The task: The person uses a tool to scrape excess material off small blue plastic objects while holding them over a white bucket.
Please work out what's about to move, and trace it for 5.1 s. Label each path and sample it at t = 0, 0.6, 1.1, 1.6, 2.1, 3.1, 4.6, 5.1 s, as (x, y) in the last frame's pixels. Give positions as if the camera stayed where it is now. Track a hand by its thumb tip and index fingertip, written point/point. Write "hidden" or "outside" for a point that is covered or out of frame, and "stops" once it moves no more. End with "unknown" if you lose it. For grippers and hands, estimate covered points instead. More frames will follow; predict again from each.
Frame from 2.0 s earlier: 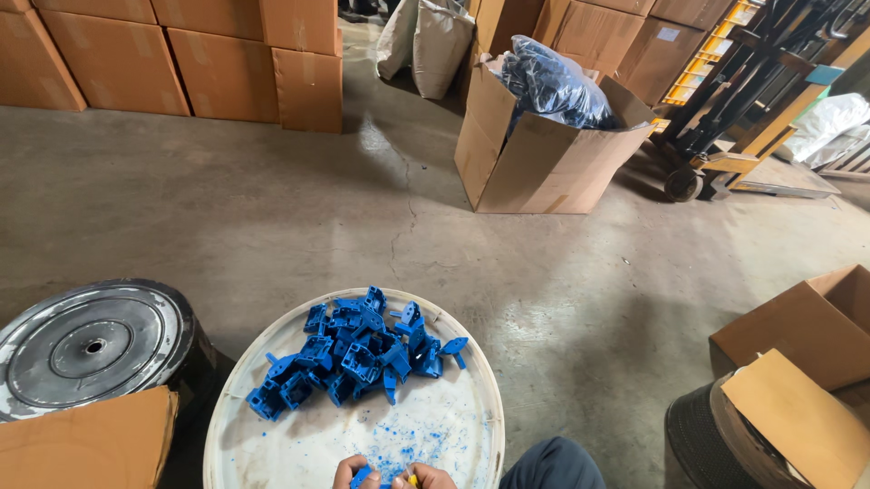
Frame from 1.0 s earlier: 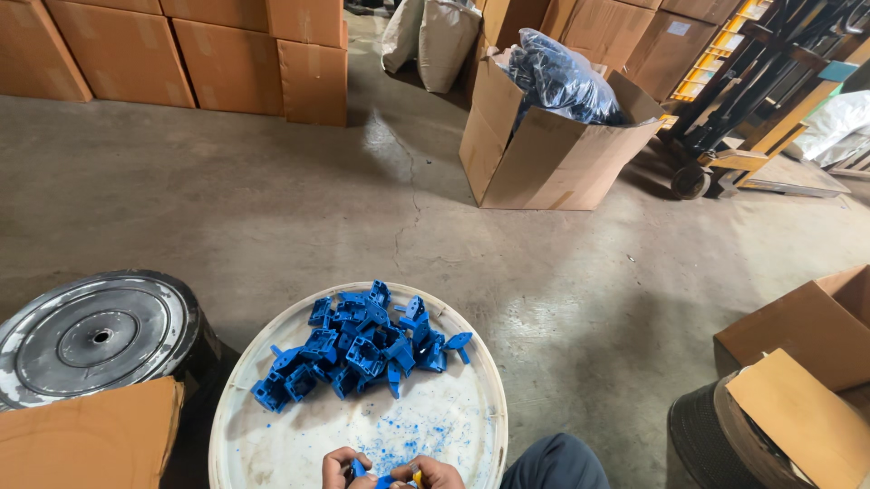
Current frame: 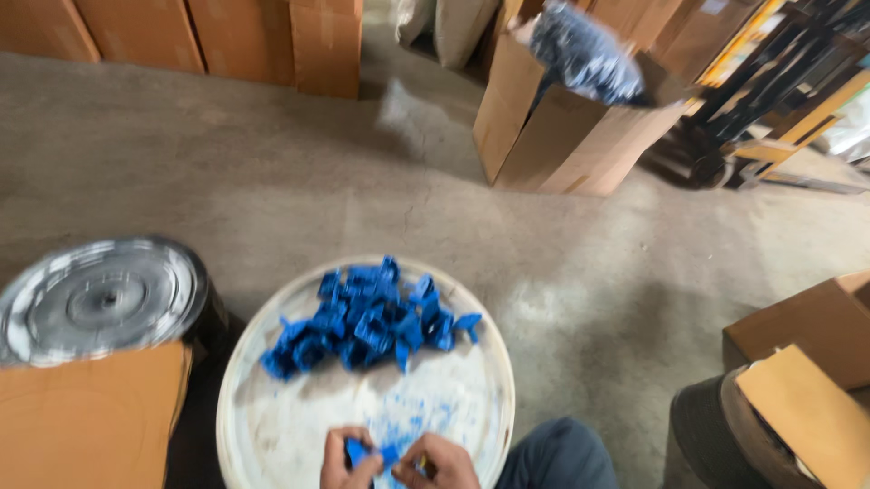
yellow-handled knife: (421, 465) (415, 459) (384, 397) (353, 434) (484, 322) hidden (409, 458) (406, 459)
blue plastic part: (370, 455) (356, 476) outside hidden hidden hidden hidden hidden
blue plastic part: (462, 325) (462, 325) (462, 325) (462, 325) (469, 322) (392, 461) hidden hidden
left hand: (374, 447)/(362, 426) (357, 465)/(356, 443) (372, 397)/(380, 401) (384, 442)/(381, 441) (400, 450)/(388, 454) (393, 439)/(388, 433) unknown
right hand: (396, 465)/(411, 457) outside/(399, 455) (358, 410)/(359, 402) (335, 443)/(330, 428) (473, 333)/(481, 301) (411, 473)/(402, 451) (404, 463)/(394, 456) (401, 462)/(390, 459)

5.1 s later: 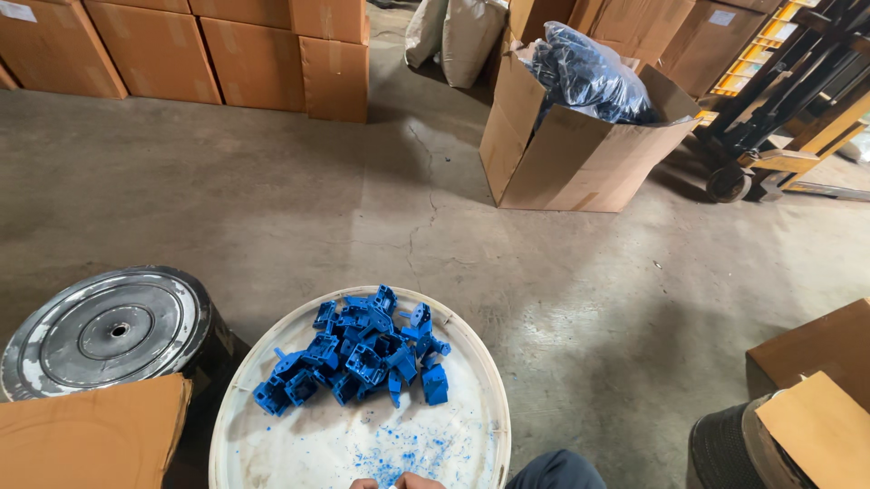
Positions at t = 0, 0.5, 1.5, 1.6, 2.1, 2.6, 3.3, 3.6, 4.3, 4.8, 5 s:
yellow-handled knife: (396, 481) (393, 482) hidden hidden hidden (390, 464) (391, 488) outside outside (405, 483) (399, 474)
blue plastic part: hidden hidden outside outside outside (356, 479) outside outside outside outside outside
left hand: (386, 460)/(375, 456) (385, 461)/(373, 461) (359, 467)/(354, 466) (356, 466)/(353, 466) (355, 465)/(355, 466) (351, 444)/(360, 450) (364, 462)/(364, 465) (365, 462)/(364, 465) (364, 463)/(364, 467) (353, 461)/(365, 469) (348, 461)/(369, 475)
right hand: (390, 484)/(381, 480) (395, 480)/(386, 481) (389, 487)/(381, 480) outside/(378, 482) outside outside/(386, 470) outside outside outside outside outside/(394, 479)

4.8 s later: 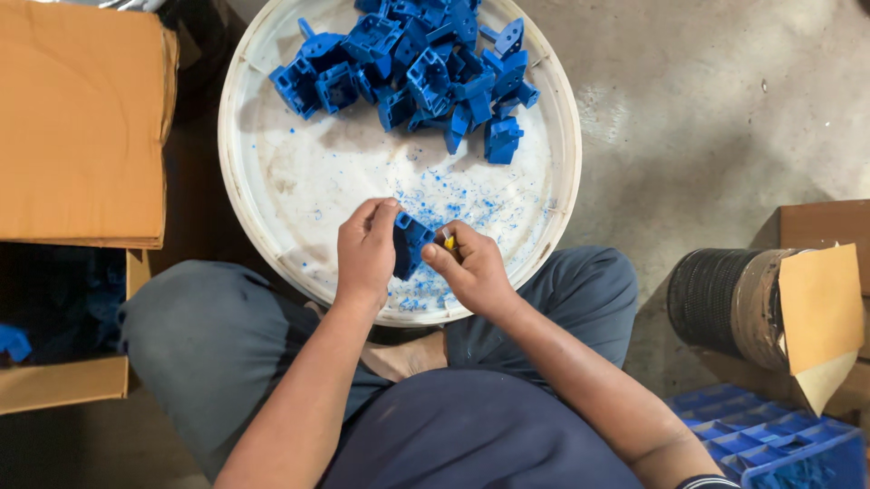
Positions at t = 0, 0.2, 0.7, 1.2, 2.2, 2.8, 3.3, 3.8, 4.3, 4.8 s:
blue plastic part: (411, 243) (412, 242) (417, 247) (416, 249) (417, 248) (418, 240) (420, 241) (416, 237) (408, 220) (407, 218)
left hand: (391, 202)/(402, 214) (389, 201)/(409, 222) (397, 204)/(413, 223) (400, 206)/(416, 221) (404, 204)/(409, 233) (394, 204)/(401, 235) (400, 205)/(402, 233) (395, 201)/(398, 232) (398, 221)/(397, 220) (401, 225)/(399, 221)
right hand: (422, 250)/(435, 249) (424, 249)/(437, 235) (409, 267)/(445, 244) (409, 267)/(448, 247) (410, 263)/(448, 265) (407, 265)/(442, 242) (409, 263)/(442, 246) (408, 260)/(439, 261) (405, 256)/(436, 251) (405, 251)/(442, 260)

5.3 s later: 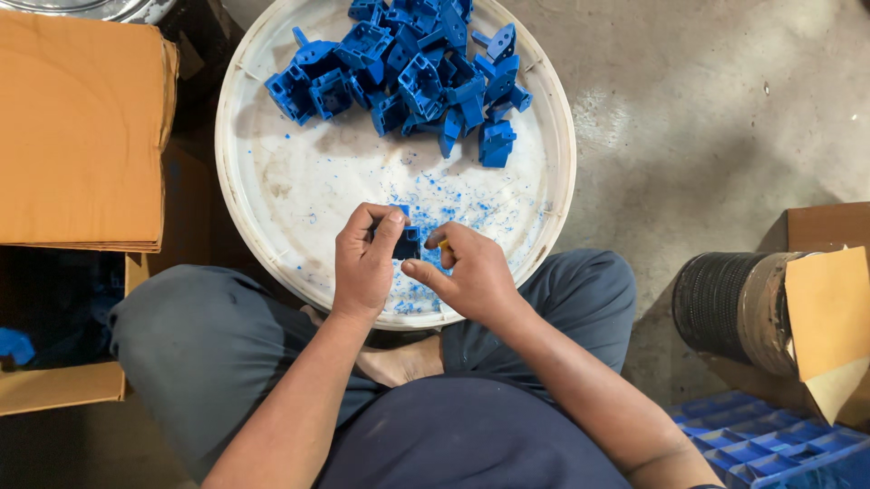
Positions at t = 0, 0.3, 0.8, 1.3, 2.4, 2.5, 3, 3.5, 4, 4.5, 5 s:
yellow-handled knife: (443, 244) (438, 241) (439, 244) (434, 248) (426, 253) (426, 255) stops
blue plastic part: (405, 236) (404, 243) (403, 249) (404, 252) (407, 253) (407, 255) (405, 253) stops
right hand: (407, 269)/(433, 245) (414, 250)/(425, 235) (402, 285)/(429, 243) (397, 290)/(427, 249) (394, 294)/(429, 253) (394, 294)/(429, 254) (393, 294)/(425, 254) (391, 292)/(427, 264) stops

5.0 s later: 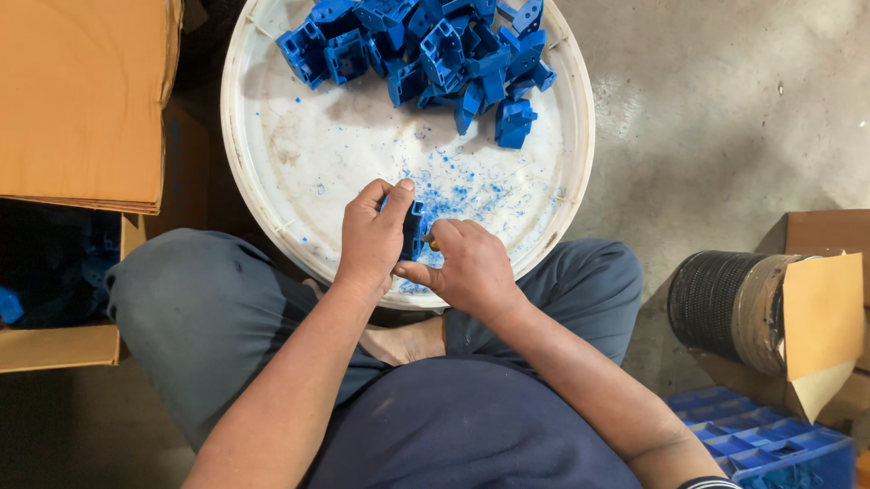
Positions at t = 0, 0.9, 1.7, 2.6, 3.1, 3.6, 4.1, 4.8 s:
yellow-handled knife: (432, 242) (444, 233) (438, 240) (442, 222) (449, 236) stops
left hand: (407, 182)/(405, 212) (373, 177)/(382, 182) (373, 175)/(388, 188) (404, 187)/(404, 209) (404, 182)/(397, 200) (405, 181)/(396, 203) (406, 182)/(394, 209) (410, 185)/(394, 215)
right hand: (397, 275)/(436, 244) (408, 245)/(445, 249) (419, 237)/(438, 250) (431, 225)/(439, 227) (417, 262)/(437, 232) stops

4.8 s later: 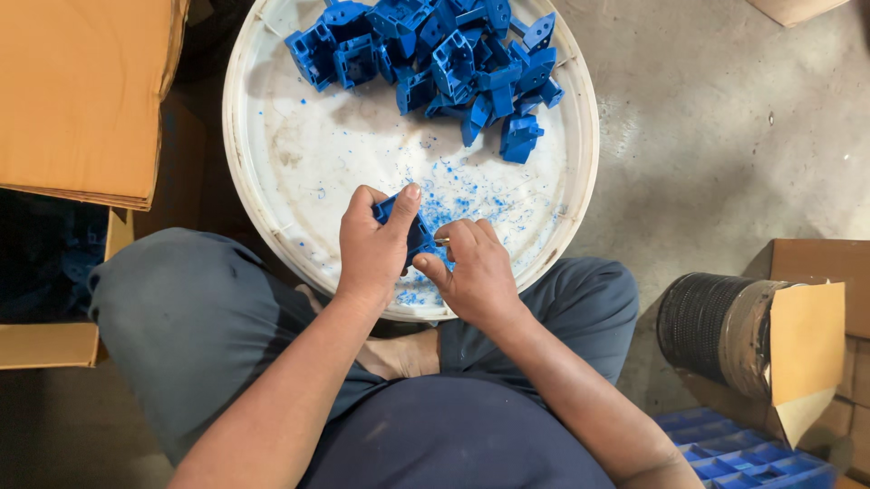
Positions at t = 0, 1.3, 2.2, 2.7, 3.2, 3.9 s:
yellow-handled knife: (443, 240) (479, 242) (449, 226) (456, 211) (413, 236) (441, 227)
blue plastic part: (411, 231) (413, 241) (415, 235) (392, 225) (377, 214) (402, 227)
left hand: (413, 187)/(394, 217) (430, 202)/(406, 223) (403, 195)/(406, 215) (408, 234)/(397, 221) (366, 180)/(367, 190) (396, 197)/(396, 195)
right hand: (412, 261)/(439, 240) (411, 281)/(445, 262) (422, 255)/(428, 208) (438, 209)/(431, 206) (396, 245)/(406, 230) (421, 226)/(433, 225)

